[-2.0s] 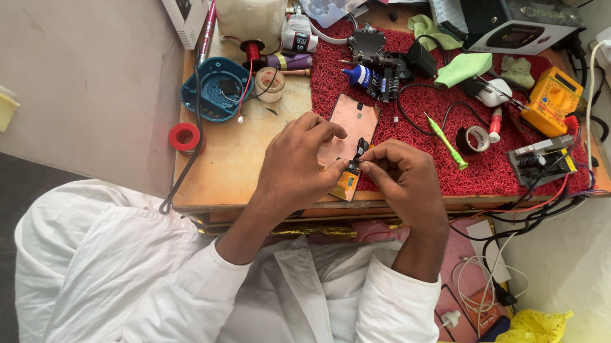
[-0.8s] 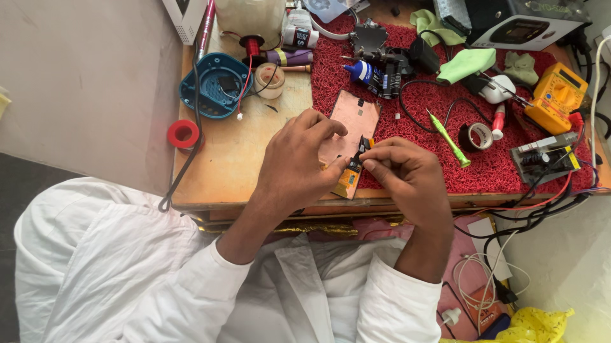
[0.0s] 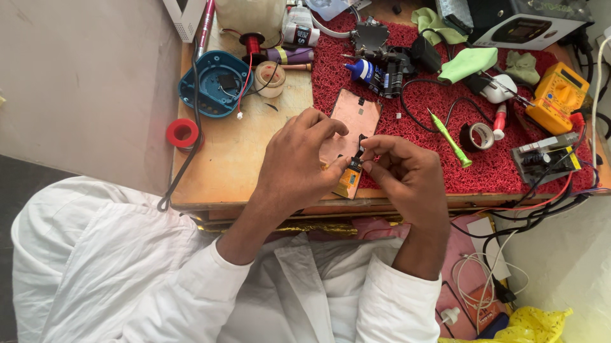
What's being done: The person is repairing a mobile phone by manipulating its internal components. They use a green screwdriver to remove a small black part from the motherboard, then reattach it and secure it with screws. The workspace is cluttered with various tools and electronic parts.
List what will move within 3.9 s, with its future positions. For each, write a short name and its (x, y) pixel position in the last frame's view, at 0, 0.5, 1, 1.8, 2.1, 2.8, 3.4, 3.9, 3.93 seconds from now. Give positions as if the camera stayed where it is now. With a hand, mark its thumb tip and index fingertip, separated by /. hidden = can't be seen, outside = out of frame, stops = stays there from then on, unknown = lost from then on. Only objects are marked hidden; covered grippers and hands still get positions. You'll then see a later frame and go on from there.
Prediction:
right hand: (367, 166)/(365, 146) (368, 165)/(365, 151) (374, 168)/(375, 156) (367, 164)/(369, 159) (367, 164)/(370, 158) (366, 164)/(370, 160) (365, 168)/(366, 157) stops

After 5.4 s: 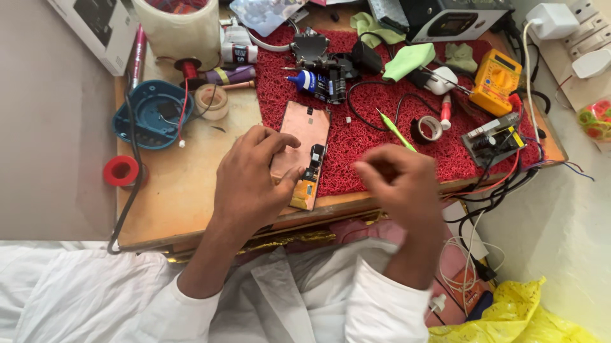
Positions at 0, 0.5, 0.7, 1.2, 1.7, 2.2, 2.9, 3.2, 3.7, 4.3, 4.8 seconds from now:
green precision screwdriver: (398, 133) (415, 122) (413, 119) (416, 130) (364, 150) stops
left hand: (298, 172)/(295, 147) (300, 174)/(303, 153) (302, 181)/(310, 167) (302, 178)/(311, 165) stops
right hand: (358, 165)/(362, 163) (414, 140)/(431, 144) (421, 128)/(444, 122) (422, 124)/(412, 127) (366, 149)/(361, 143) stops

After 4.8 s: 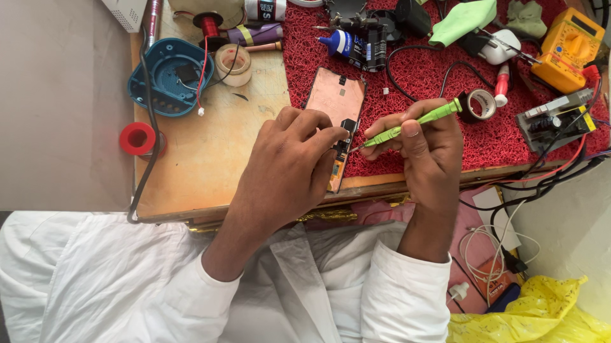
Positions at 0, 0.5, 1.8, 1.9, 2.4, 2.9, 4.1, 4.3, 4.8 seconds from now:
copper-backed phone display panel: (330, 129) (330, 129) (330, 130) (330, 130) (339, 132) (342, 133) stops
left hand: (330, 153)/(341, 135) (328, 153)/(342, 134) (329, 155)/(342, 134) (329, 155)/(341, 134) (343, 151)/(348, 141) (343, 151)/(344, 144) (336, 157)/(342, 146) (338, 158)/(345, 148) (339, 151)/(339, 135)

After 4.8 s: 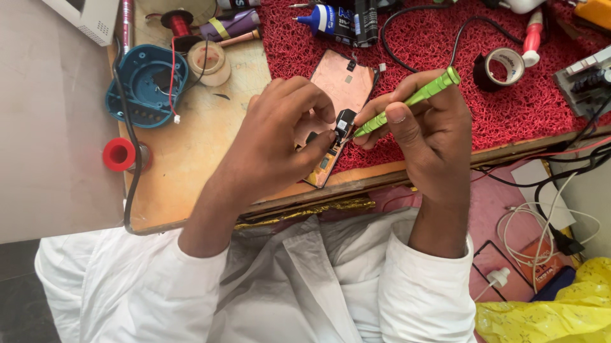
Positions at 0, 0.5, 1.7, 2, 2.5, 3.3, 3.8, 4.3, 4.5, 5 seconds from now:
copper-backed phone display panel: (330, 118) (321, 116) (319, 117) (317, 120) (319, 120) (318, 118) (312, 114) stops
green precision screwdriver: (403, 107) (402, 107) (423, 127) (379, 139) (366, 146) (362, 145) (366, 136) (365, 135) stops
left hand: (327, 138)/(324, 121) (333, 184)/(326, 153) (325, 184)/(322, 161) (324, 187)/(321, 159) (322, 187)/(321, 159) (323, 188)/(321, 158) (327, 194)/(320, 156) stops
right hand: (396, 106)/(398, 100) (396, 108)/(398, 101) (377, 120)/(367, 118) (346, 140)/(346, 131) (340, 144)/(343, 136) (341, 138)/(346, 140) (343, 137)/(344, 137) stops

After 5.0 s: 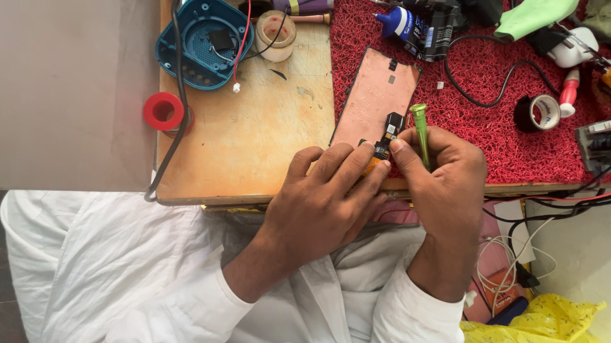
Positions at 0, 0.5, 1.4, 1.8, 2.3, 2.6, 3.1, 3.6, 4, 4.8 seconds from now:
green precision screwdriver: (424, 147) (423, 147) (414, 157) (411, 159) (442, 145) (443, 150) (461, 156) (458, 149) (466, 139) (460, 141)
left hand: (380, 202)/(379, 162) (380, 203)/(379, 163) (378, 199)/(378, 161) (376, 201)/(377, 164) (383, 204)/(372, 154) (378, 199)/(372, 153) (381, 201)/(377, 129) (381, 201)/(379, 141) stops
right hand: (394, 144)/(394, 146) (394, 144)/(395, 148) (393, 154)/(394, 152) (394, 159)/(393, 150) (426, 137)/(425, 134) (429, 141)/(423, 137) (436, 157)/(444, 142) (441, 148)/(446, 134) (450, 131)/(457, 124) (442, 133)/(449, 127)

